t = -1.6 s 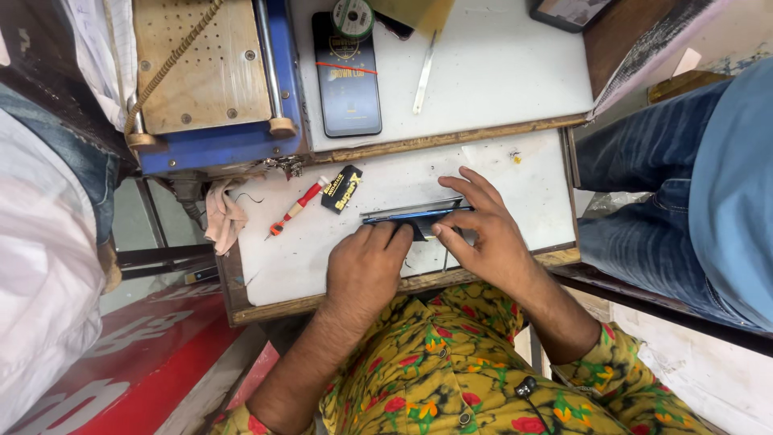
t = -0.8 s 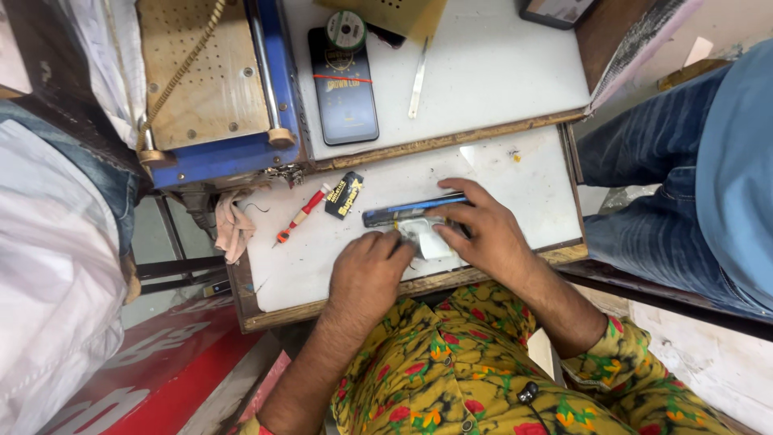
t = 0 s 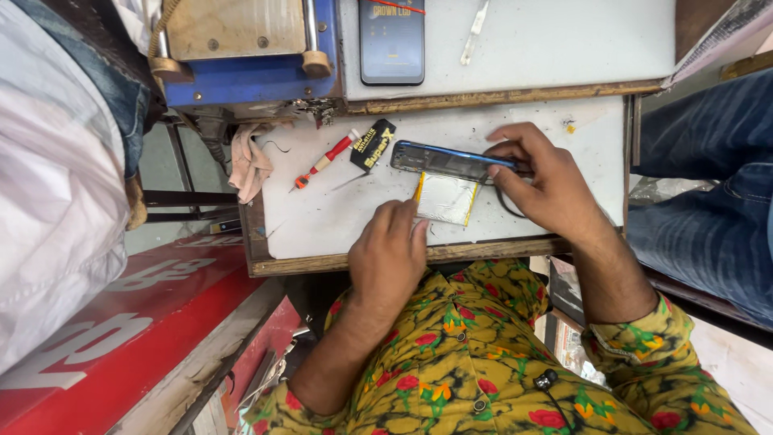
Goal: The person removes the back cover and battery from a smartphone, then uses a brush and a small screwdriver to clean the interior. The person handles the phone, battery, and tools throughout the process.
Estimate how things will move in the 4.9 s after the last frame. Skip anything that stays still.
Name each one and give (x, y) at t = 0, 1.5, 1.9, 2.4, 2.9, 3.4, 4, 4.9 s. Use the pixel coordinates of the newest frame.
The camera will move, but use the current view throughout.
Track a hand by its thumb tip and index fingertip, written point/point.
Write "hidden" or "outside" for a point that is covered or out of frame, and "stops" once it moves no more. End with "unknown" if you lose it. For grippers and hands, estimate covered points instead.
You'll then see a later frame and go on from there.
blue smartphone with open back: (457, 163) (492, 185) (490, 190) (490, 200) (494, 189) (493, 196) (535, 174) (603, 150)
yellow-edged phone battery: (446, 198) (445, 217) (442, 219) (446, 231) (444, 216) (441, 219) (441, 216) (355, 196)
left hand: (425, 224)/(411, 201) (441, 211)/(440, 176) (446, 214)/(447, 188) (437, 228)/(449, 211) (443, 203)/(447, 179) (424, 194)/(439, 185) (433, 214)/(425, 173) (365, 199)/(343, 176)
right hand: (492, 170)/(489, 140) (502, 209)/(484, 186) (535, 193)/(482, 186) (532, 198)/(469, 202) (518, 202)/(475, 192) (510, 212)/(481, 182) (544, 195)/(508, 161) (641, 170)/(568, 145)

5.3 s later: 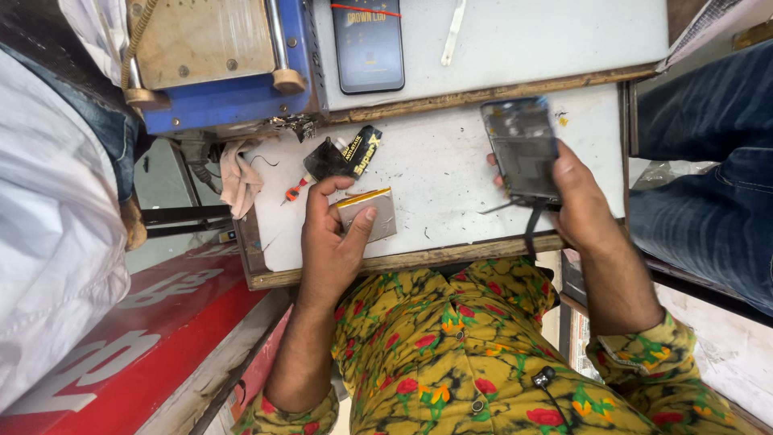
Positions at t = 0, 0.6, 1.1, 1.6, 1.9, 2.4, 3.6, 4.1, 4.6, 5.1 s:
blue smartphone with open back: (523, 150) (483, 177) (483, 177) (483, 177) (483, 177) (483, 177) (479, 178) stops
yellow-edged phone battery: (367, 215) (421, 236) (436, 241) (431, 238) (436, 239) (435, 227) (333, 204) (332, 207) (316, 215) (287, 226)
left hand: (373, 209)/(353, 179) (423, 240)/(399, 218) (418, 243)/(410, 211) (415, 237)/(417, 228) (414, 236)/(417, 226) (412, 226)/(408, 214) (316, 231)/(322, 206) (332, 221)/(294, 189) (303, 231)/(301, 232) (287, 241)/(278, 243)
right hand: (556, 164)/(513, 139) (442, 237)/(436, 212) (450, 241)/(444, 226) (452, 232)/(446, 220) (455, 226)/(450, 216) (439, 234)/(435, 225) (480, 202)/(474, 179) (480, 201)/(481, 144) stops

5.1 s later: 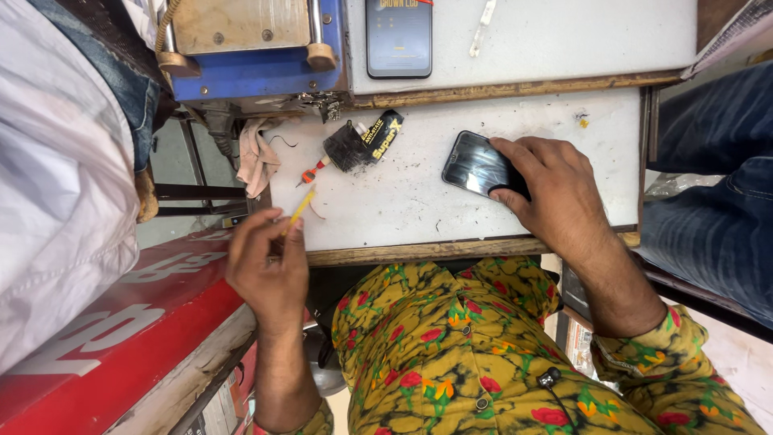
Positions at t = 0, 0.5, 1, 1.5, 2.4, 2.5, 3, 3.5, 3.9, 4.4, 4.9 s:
blue smartphone with open back: (495, 170) (493, 176) (477, 181) (507, 181) (509, 174) (511, 169) (507, 169) (508, 173) (523, 173) (504, 173) (467, 172)
yellow-edged phone battery: (302, 205) (327, 205) stops
small red screwdriver: (320, 166) (320, 166) (320, 166) (320, 166) (320, 166) (320, 166) (320, 166) (320, 166) (320, 166) (320, 166) (336, 145)
left hand: (299, 222)/(290, 223) (284, 220)/(274, 212) (444, 207)/(439, 181) (503, 235)/(495, 195) (487, 266)/(470, 202) (503, 268)/(467, 195) (492, 249)/(429, 170) (487, 254)/(425, 180) (493, 250)/(463, 184) (462, 211)/(458, 158) (368, 160)/(359, 133)
right hand: (493, 197)/(497, 140) (498, 188)/(501, 135) (489, 187)/(485, 154) (548, 160)/(487, 131) (569, 152)/(493, 125) (570, 156)/(499, 124) (560, 174)/(513, 125) (582, 155)/(536, 113) (593, 169)/(506, 124) (559, 159)/(524, 127) (535, 182)/(540, 157)

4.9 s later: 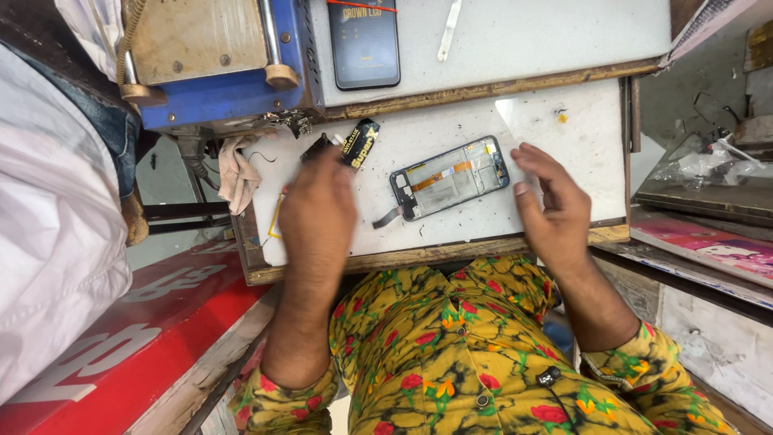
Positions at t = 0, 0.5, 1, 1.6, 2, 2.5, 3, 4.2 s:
small red screwdriver: (315, 162) (329, 142) (337, 220) (388, 204) (417, 209) (425, 215) hidden (400, 212)
black plastic film piece: (316, 150) (337, 160) (355, 235) (381, 228) stops
left hand: (350, 174)/(338, 148) (320, 172)/(316, 148) (364, 214)/(321, 194) (404, 205)/(376, 185) (410, 222)/(422, 210) (422, 211)/(410, 206) (417, 214)/(422, 196) (416, 203)/(401, 185)
right hand: (518, 184)/(520, 159) (434, 236)/(422, 223) (436, 222)/(429, 197) (437, 220)/(431, 194) (438, 220)/(433, 193) (453, 242)/(441, 225) (441, 231)/(431, 206) (431, 223)/(430, 206)

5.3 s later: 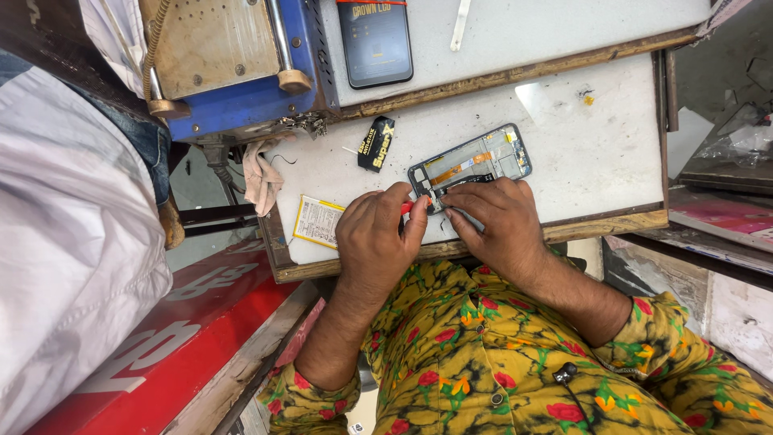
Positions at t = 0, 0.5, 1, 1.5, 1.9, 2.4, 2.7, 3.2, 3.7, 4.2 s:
small red screwdriver: (408, 208) (418, 199) (390, 218) (375, 179) (382, 176) (430, 176) (423, 174) (413, 171) (404, 161) (398, 159)
left hand: (424, 199)/(405, 184) (443, 193)/(415, 178) (412, 206)/(380, 191) (398, 170)/(367, 156) (403, 167)/(378, 151) (418, 177)/(422, 158) (415, 170)/(411, 147) (416, 171)/(412, 148) (418, 165)/(401, 142) (415, 165)/(396, 146)
right hand: (450, 216)/(447, 200) (452, 216)/(448, 198) (440, 217)/(441, 203) (463, 226)/(460, 218) (463, 230)/(454, 220) (463, 230)/(454, 220) (464, 233)/(457, 224) (457, 224)/(454, 215) (452, 227)/(463, 224) (457, 223)/(455, 217)

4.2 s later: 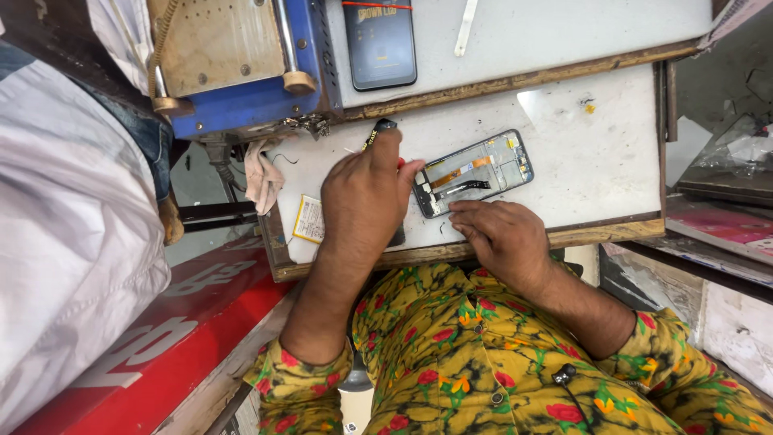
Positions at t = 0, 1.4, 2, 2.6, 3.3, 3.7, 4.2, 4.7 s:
small red screwdriver: (401, 163) (393, 206) (402, 199) hidden hidden (446, 181) hidden hidden
left hand: (418, 170)/(400, 151) (417, 198)/(389, 183) (422, 193)/(397, 176) (441, 202)/(445, 182) (431, 197)/(443, 176) (442, 194)/(430, 174) (443, 195)/(439, 182) (431, 201)/(433, 181)
right hand: (459, 227)/(457, 221) (458, 229)/(467, 221) (458, 226)/(464, 220) (458, 226)/(463, 219) (457, 225)/(462, 217) (459, 222)/(460, 213) (459, 219)/(462, 208) (459, 218)/(464, 206)

